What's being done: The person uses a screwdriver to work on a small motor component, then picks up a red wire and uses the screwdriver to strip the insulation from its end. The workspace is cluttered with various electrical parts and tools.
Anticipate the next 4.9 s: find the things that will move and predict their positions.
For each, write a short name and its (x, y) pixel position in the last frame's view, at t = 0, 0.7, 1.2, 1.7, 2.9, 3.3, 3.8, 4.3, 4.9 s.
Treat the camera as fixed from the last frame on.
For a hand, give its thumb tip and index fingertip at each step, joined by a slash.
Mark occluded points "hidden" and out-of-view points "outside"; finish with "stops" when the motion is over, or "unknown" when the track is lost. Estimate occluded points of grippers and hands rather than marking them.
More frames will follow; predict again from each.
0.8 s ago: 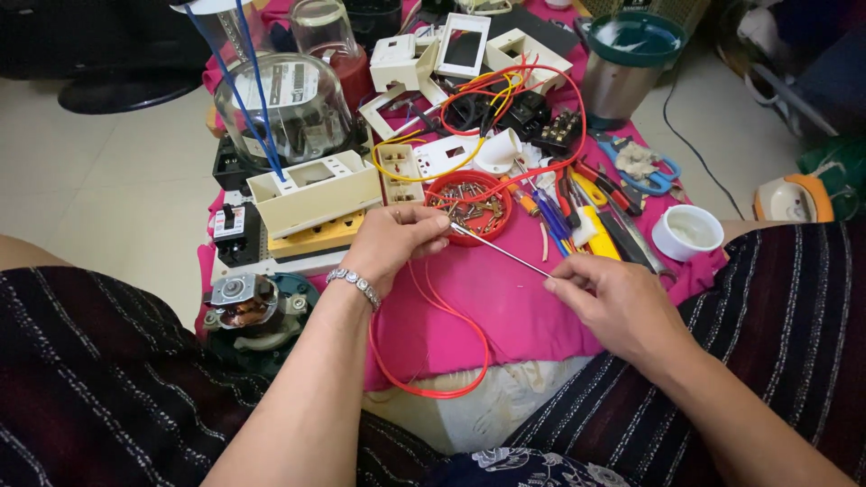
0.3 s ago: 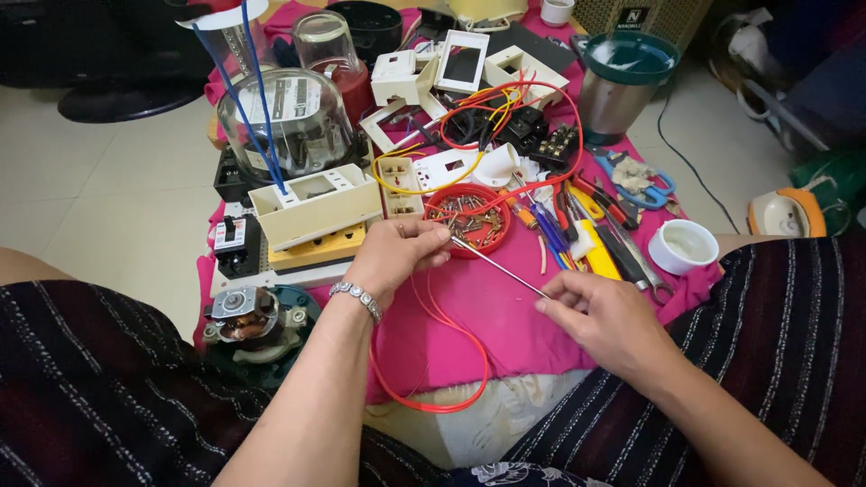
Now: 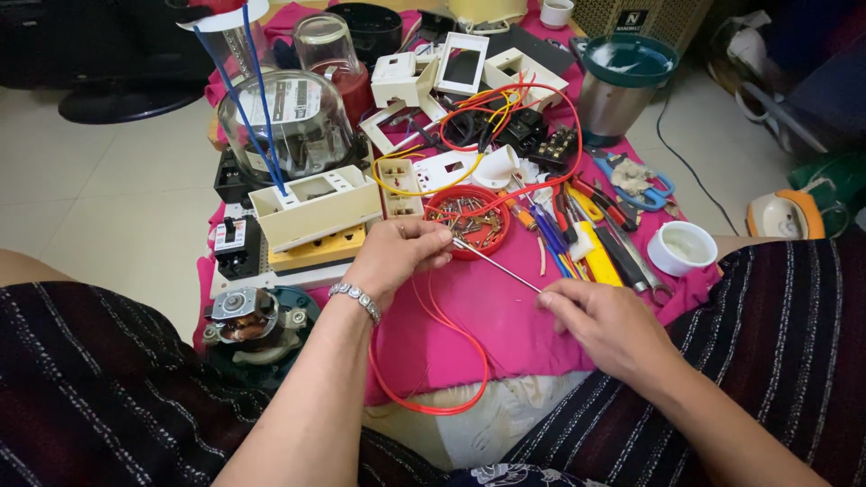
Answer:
long screwdriver with red handle: (534, 289) (534, 292) (527, 304) (535, 313) (534, 289) (530, 302) (528, 290) (526, 299) (524, 293)
right hand: (551, 302)/(541, 311) (548, 307)/(534, 313) (540, 309)/(521, 311) (530, 323)/(523, 321) (548, 306)/(531, 292) (538, 309)/(511, 308) (536, 303)/(523, 309) (536, 300)/(518, 316) (531, 295)/(518, 315)

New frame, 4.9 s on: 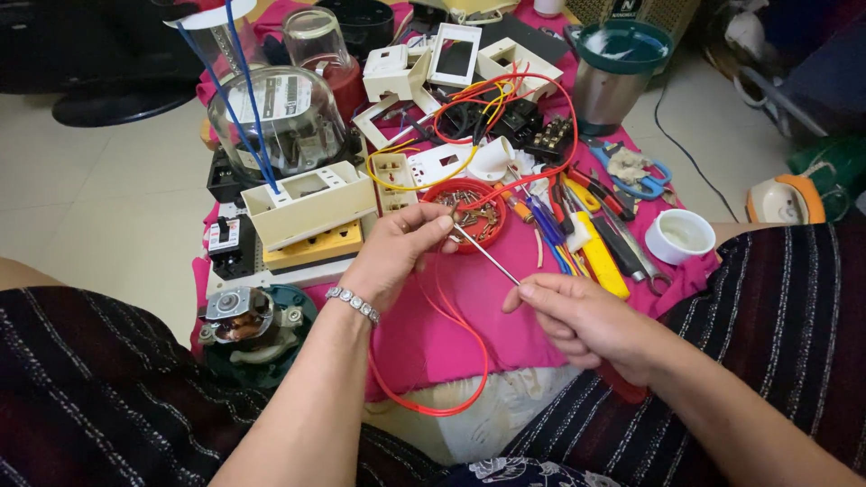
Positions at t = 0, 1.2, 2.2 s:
long screwdriver with red handle: (520, 285) (527, 223) (500, 205)
long red wire: (448, 313) (419, 306) (499, 321)
left hand: (449, 223)/(454, 214) (407, 226)/(408, 233) (467, 206)/(459, 208)
right hand: (527, 287)/(514, 308) (517, 239)/(539, 195) (487, 235)/(473, 245)

